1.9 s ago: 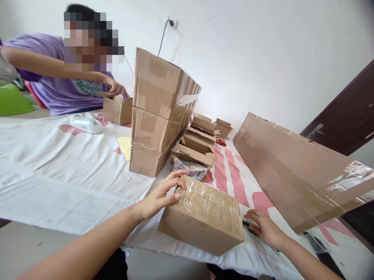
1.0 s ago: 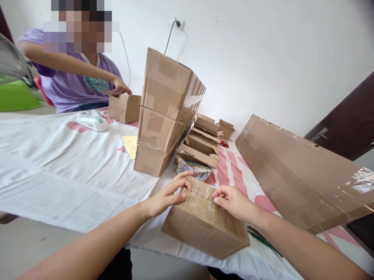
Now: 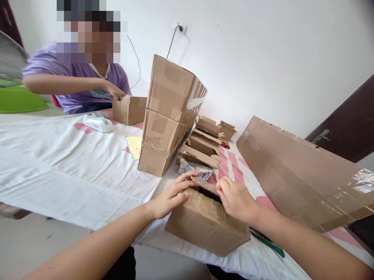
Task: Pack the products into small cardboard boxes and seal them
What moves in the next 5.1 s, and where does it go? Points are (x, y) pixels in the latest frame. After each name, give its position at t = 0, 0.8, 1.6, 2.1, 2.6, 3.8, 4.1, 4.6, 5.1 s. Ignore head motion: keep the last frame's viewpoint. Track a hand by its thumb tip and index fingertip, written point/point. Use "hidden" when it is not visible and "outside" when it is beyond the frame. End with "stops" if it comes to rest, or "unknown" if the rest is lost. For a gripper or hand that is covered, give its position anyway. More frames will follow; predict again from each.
left hand: (191, 193)/(200, 189) (192, 196)/(198, 197) (192, 198)/(198, 198) stops
right hand: (221, 189)/(219, 193) (224, 211)/(219, 204) (221, 210)/(214, 206) (220, 205)/(215, 205) (219, 207)/(215, 202) (222, 208)/(216, 205) (224, 206)/(218, 205) (218, 209)/(218, 216) (228, 196)/(225, 201)

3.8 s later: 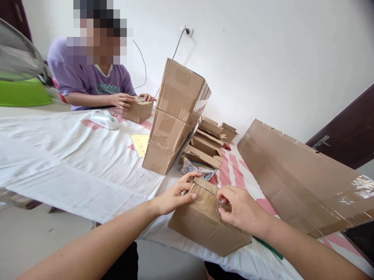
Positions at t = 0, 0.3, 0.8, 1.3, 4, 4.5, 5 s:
small cardboard box: (207, 219) (208, 218) (206, 217) (208, 216) (216, 212) (221, 214) (219, 214)
left hand: (198, 197)/(200, 199) (198, 197)/(202, 197) (198, 197)/(201, 198) (198, 196)/(201, 197) (198, 193)/(202, 193) (199, 197)/(202, 193) (200, 219)/(209, 200)
right hand: (225, 207)/(220, 203) (227, 204)/(222, 204) (221, 207)/(221, 214) (231, 195)/(228, 200) unknown

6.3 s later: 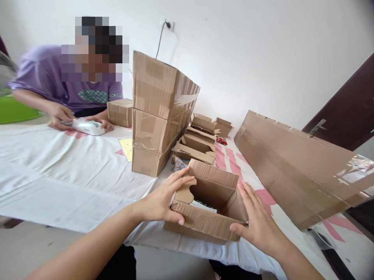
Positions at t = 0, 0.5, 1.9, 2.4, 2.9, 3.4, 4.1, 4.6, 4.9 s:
small cardboard box: (207, 205) (206, 201) (184, 220) (188, 230) (183, 197) (193, 187) (202, 175) (200, 178) (206, 175)
green and white product carton: (203, 207) (203, 207) hidden (198, 203) (230, 220) (204, 259) (214, 246) (213, 251) (213, 250)
left hand: (185, 226)/(195, 179) (186, 201)/(194, 199) (183, 233)/(188, 196) (183, 233)/(183, 199) (169, 204)/(169, 186) (185, 213)/(204, 205) (187, 198)/(201, 195) (166, 181)/(163, 167) (169, 181)/(177, 174)
right hand: (230, 223)/(235, 188) (224, 236)/(225, 194) unknown

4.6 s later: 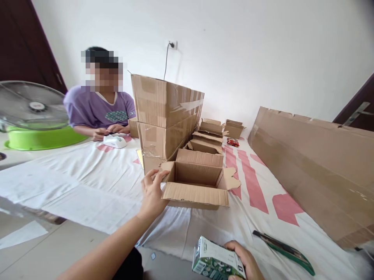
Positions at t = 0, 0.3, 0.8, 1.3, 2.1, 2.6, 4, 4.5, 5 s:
small cardboard box: (197, 181) (201, 179) (204, 182) (204, 177) (203, 160) (197, 154) stops
green and white product carton: (218, 261) (218, 261) (217, 263) (219, 267) (217, 260) (211, 260) (190, 166) (193, 177) (195, 177)
left hand: (170, 186)/(167, 172) (173, 186)/(180, 178) (176, 183)/(174, 164) (192, 201)/(204, 202) (198, 187)/(205, 179) (203, 190)/(204, 183) (188, 163)/(185, 156) (187, 178)/(187, 171) (188, 179)/(188, 174)
right hand: (230, 278)/(222, 252) (228, 278)/(222, 253) (229, 278)/(221, 251) outside/(221, 255) (225, 279)/(220, 255) (226, 278)/(219, 250) (198, 168)/(205, 154) (198, 181)/(201, 168) (202, 181)/(201, 181)

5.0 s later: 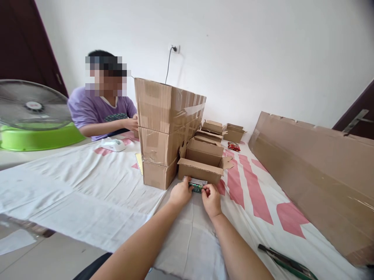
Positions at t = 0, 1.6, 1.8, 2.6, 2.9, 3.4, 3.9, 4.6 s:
green and white product carton: (198, 185) (186, 184) stops
taped cardboard box: hidden (122, 182) (122, 182) (162, 208) (208, 234) (208, 235) (207, 233) (205, 239)
green utility knife: (288, 262) (288, 262) (288, 262) hidden hidden (279, 257) (234, 202) (206, 201)
left hand: (190, 186)/(190, 181) (237, 235)/(229, 223) (249, 254)/(236, 235) (213, 208)/(213, 200) (191, 216)/(198, 204) (188, 229)/(200, 201) (180, 221)/(195, 197) (180, 221)/(195, 197)
right hand: (205, 189)/(203, 189) (189, 198)/(193, 184) (156, 208)/(173, 178) (214, 213)/(216, 195) (246, 261)/(247, 214) (279, 261)/(275, 249) (240, 203)/(231, 190) (204, 202)/(191, 199)

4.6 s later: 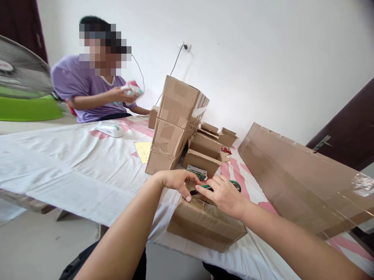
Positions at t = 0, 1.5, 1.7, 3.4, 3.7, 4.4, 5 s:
taped cardboard box: (206, 220) (208, 216) (209, 216) (214, 218) (214, 220) (202, 227) (211, 233)
green utility knife: (216, 187) (269, 248) stops
left hand: (189, 203)/(199, 186) (193, 191)/(196, 186) (193, 190)/(192, 188) (200, 193)/(195, 194) (200, 194)/(197, 194) (200, 200)/(197, 198) (205, 219)/(212, 211)
right hand: (209, 190)/(198, 187) (257, 231)/(248, 220) (239, 194)/(233, 191) (279, 276)/outside (272, 224)/(268, 224) (208, 209)/(206, 216) (218, 225)/(214, 233)

